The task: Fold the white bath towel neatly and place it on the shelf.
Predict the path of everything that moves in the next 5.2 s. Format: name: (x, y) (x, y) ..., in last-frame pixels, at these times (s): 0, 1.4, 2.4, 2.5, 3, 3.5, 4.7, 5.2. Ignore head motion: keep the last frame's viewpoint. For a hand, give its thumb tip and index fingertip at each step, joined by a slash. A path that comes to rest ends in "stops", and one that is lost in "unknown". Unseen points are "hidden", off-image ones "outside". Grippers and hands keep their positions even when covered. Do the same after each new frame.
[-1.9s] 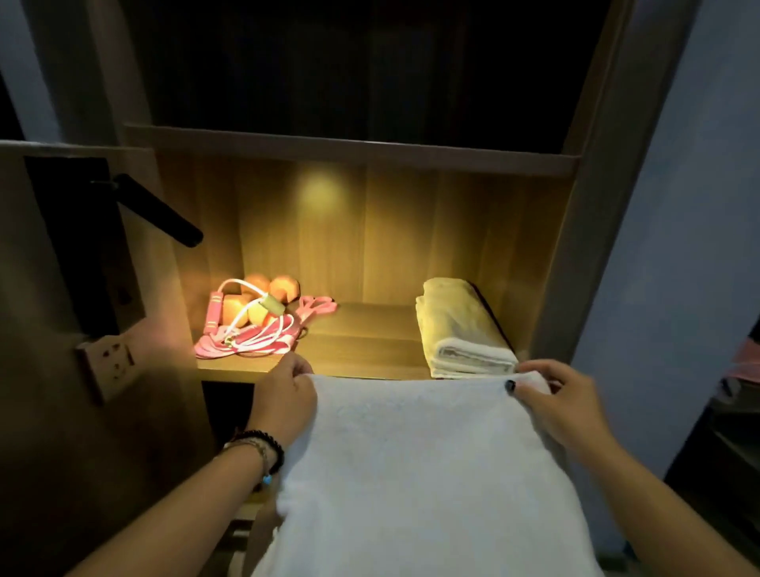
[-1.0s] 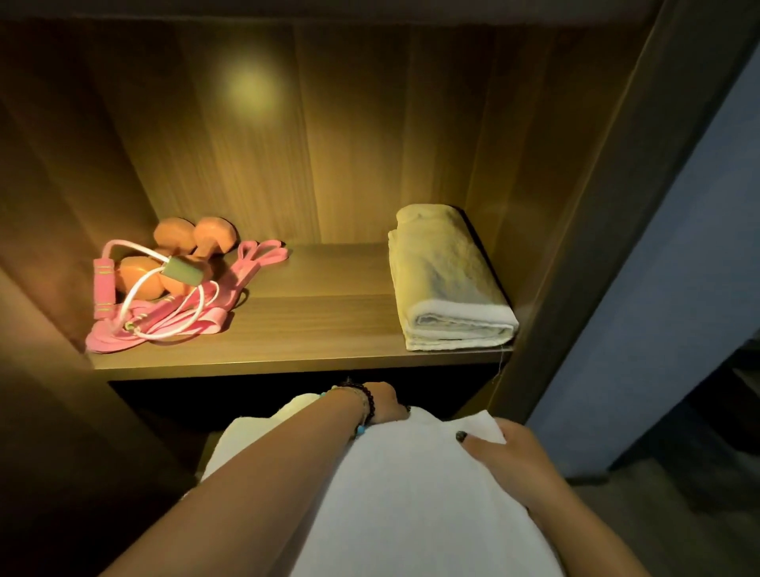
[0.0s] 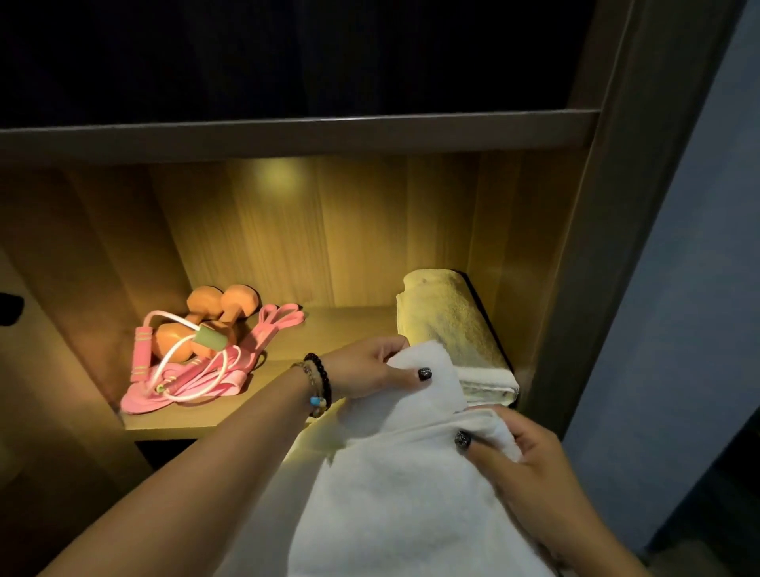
white bath towel: (398, 488) (441, 426) outside outside outside outside outside outside
left hand: (429, 380)/(411, 376) (423, 344)/(428, 318) (195, 374)/(187, 343) (151, 372)/(147, 338) (263, 457)/(254, 481) outside outside (426, 555)/(421, 544)
right hand: (458, 443)/(450, 415) (427, 315)/(428, 297) (627, 480)/(660, 409) (720, 536)/outside (469, 431)/(478, 409) (405, 572)/(413, 502) outside/(338, 509) (409, 576)/(408, 511)

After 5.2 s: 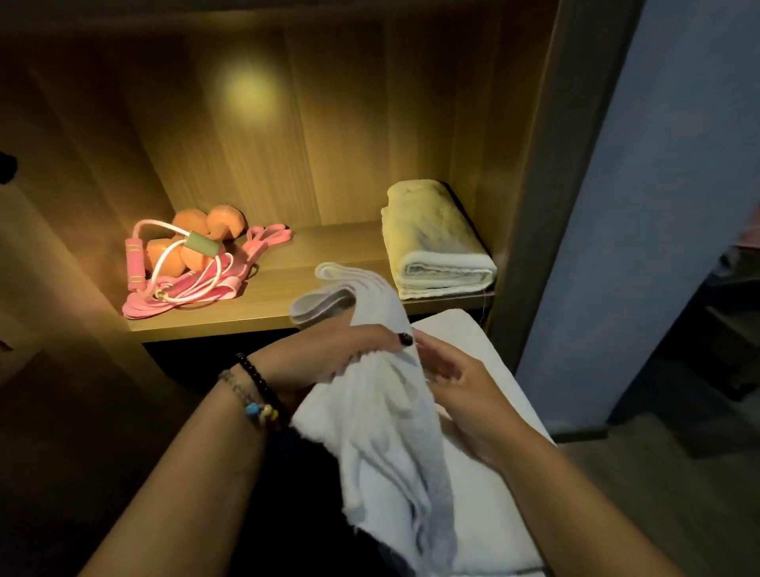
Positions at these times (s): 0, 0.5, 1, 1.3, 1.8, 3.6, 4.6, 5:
white bath towel: (416, 434) (517, 435) (492, 430) (485, 431) (356, 421) (420, 218) (423, 216) (418, 224)
left hand: (414, 344)/(411, 349) (506, 357)/(496, 323) (503, 359)/(496, 296) (482, 350)/(482, 313) (306, 307)/(342, 330) (390, 145)/(398, 159) (412, 165)/(384, 131) (435, 167)/(443, 148)
right hand: (402, 387)/(400, 344) (531, 344)/(508, 347) (498, 387)/(512, 353) (494, 381)/(507, 383) (307, 412)/(317, 335) (442, 180)/(460, 185) (422, 194)/(428, 178) (422, 199)/(441, 174)

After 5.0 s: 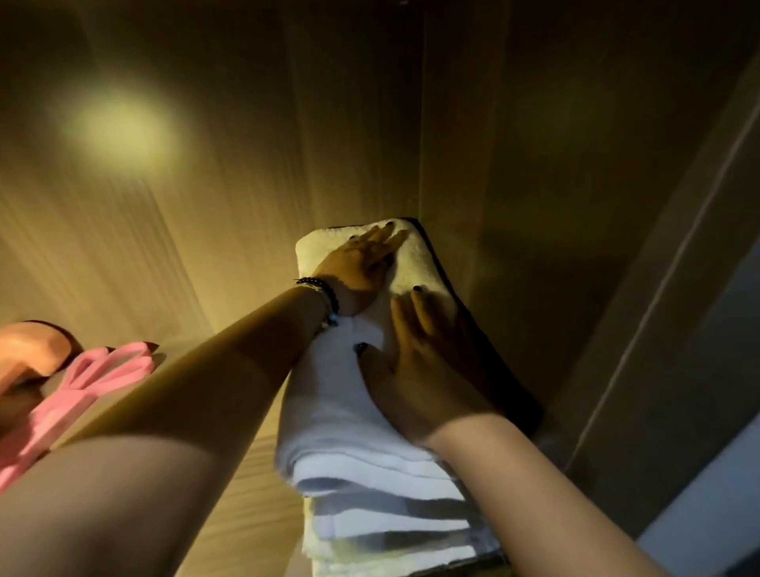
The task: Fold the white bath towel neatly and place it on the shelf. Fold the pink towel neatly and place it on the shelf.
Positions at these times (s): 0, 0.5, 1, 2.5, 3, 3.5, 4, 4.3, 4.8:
white bath towel: (362, 363) (370, 347) (365, 354) (433, 340) (433, 340) (433, 340) hidden hidden hidden
left hand: (390, 256)/(402, 224) (362, 319)/(366, 280) (320, 471)/(315, 496) outside unknown
right hand: (362, 339)/(398, 280) (365, 342)/(400, 286) (452, 461)/(461, 431) outside unknown

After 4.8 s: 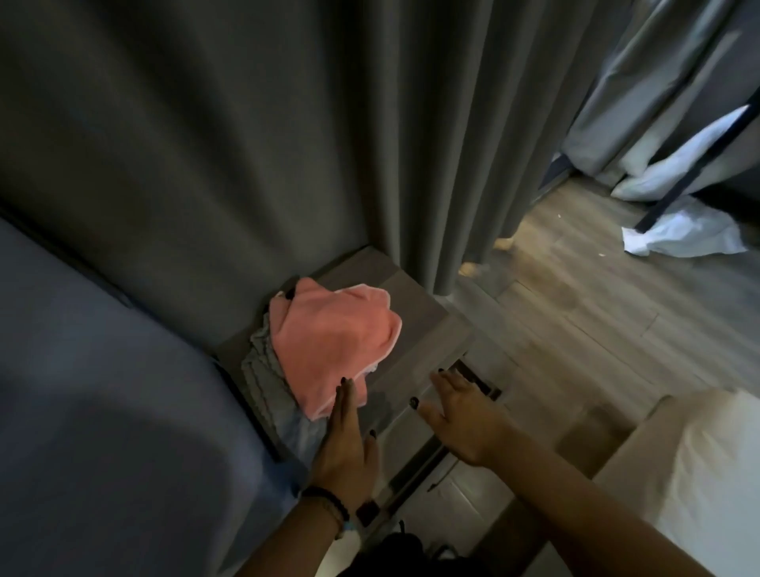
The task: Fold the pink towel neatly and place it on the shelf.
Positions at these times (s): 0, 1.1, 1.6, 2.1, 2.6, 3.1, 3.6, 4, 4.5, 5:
pink towel: (332, 343) (332, 343) (322, 323) (309, 297) (386, 274) (401, 446) (352, 495) (387, 452) (423, 380) (409, 383)
fluffy grey towel: (275, 393) (275, 393) (275, 393) (275, 393) (284, 380) (292, 368) (297, 364) (294, 372) (301, 348) (291, 341)
pale pink patterned cloth: hidden hidden hidden (355, 314) (339, 320) (328, 323) (333, 333) (333, 362) (295, 335) (351, 379)
left hand: (372, 429)/(345, 375) (333, 333)/(290, 353) unknown
right hand: (414, 401)/(432, 366) (357, 333)/(345, 300) (348, 334)/(337, 307) (325, 309)/(296, 290) (324, 228)/(311, 241) (352, 370)/(347, 376) (342, 402)/(322, 380) (320, 321)/(297, 322) (282, 258)/(268, 258) (248, 219)/(232, 227)

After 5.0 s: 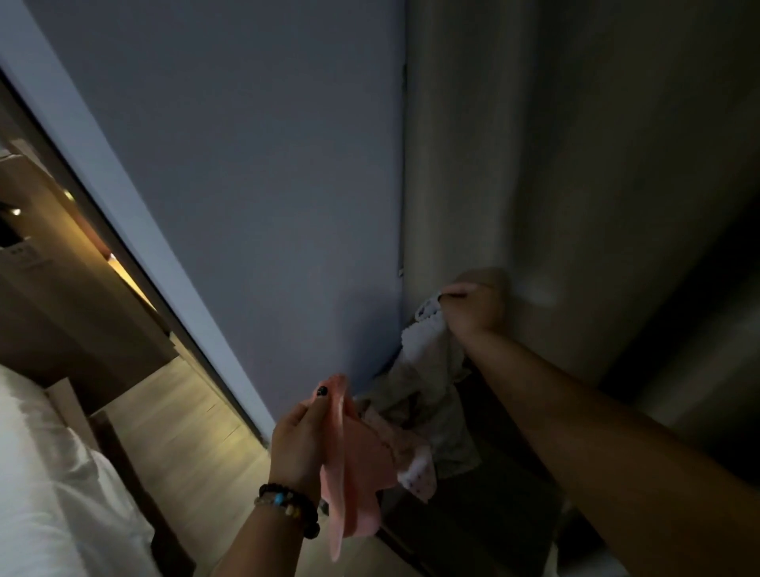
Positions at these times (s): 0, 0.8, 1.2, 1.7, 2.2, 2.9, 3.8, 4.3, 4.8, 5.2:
pink towel: (354, 466) (253, 427) (126, 425) (22, 371) outside outside (26, 215) (56, 236) (73, 279) (28, 293)
fluffy grey towel: (427, 393) (393, 413) (295, 425) (175, 394) (131, 359) (67, 322) (117, 274) (112, 282) (135, 344) (84, 355)
pale pink patterned cloth: (410, 462) (404, 447) (404, 447) (404, 447) hidden hidden hidden hidden hidden hidden
left hand: (322, 393)/(339, 410) (221, 315)/(249, 338) (162, 378)/(108, 308) (42, 401)/(47, 388) outside outside (27, 214)/(22, 191) (69, 225)/(74, 227) (72, 238)/(63, 241) (41, 251)/(36, 250)
right hand: (449, 295)/(440, 291) (285, 330)/(280, 291) (159, 331)/(198, 360) (41, 300)/(19, 334) (9, 259)/(8, 281) outside (49, 219)/(49, 222) (66, 230)/(72, 234) (94, 288)/(98, 299) (23, 281)/(30, 301)

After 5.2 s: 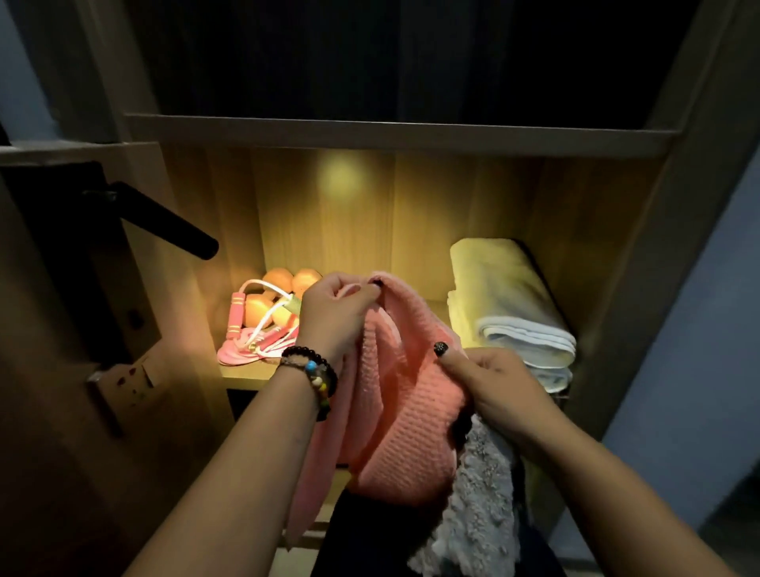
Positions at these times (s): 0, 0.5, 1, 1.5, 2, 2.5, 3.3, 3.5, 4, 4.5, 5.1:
pink towel: (386, 399) (416, 470) (418, 496) (428, 507) (411, 459) (388, 360) (421, 388) (425, 393) (410, 400) (436, 394) (414, 375)
fluffy grey towel: (477, 506) (485, 563) outside outside (476, 529) (494, 459) (571, 416) (557, 424) (533, 426) (529, 432) (535, 447)
left hand: (377, 291)/(372, 290) (405, 415)/(375, 378) (395, 437)/(401, 426) (436, 473)/(434, 435) (429, 376)/(424, 357) (366, 219)/(376, 210) (308, 310)/(304, 301) (313, 333)/(307, 332) (366, 305)/(359, 296) (421, 318)/(436, 292) (400, 280)/(405, 279)
right hand: (437, 345)/(450, 394) (468, 410)/(446, 390) (449, 474)/(436, 448) (437, 455)/(457, 476) (448, 430)/(441, 427) (444, 383)/(460, 390) (534, 308)/(558, 325) (538, 314)/(551, 316) (498, 314)/(477, 314) (457, 314)/(455, 324) (476, 357)/(484, 363)

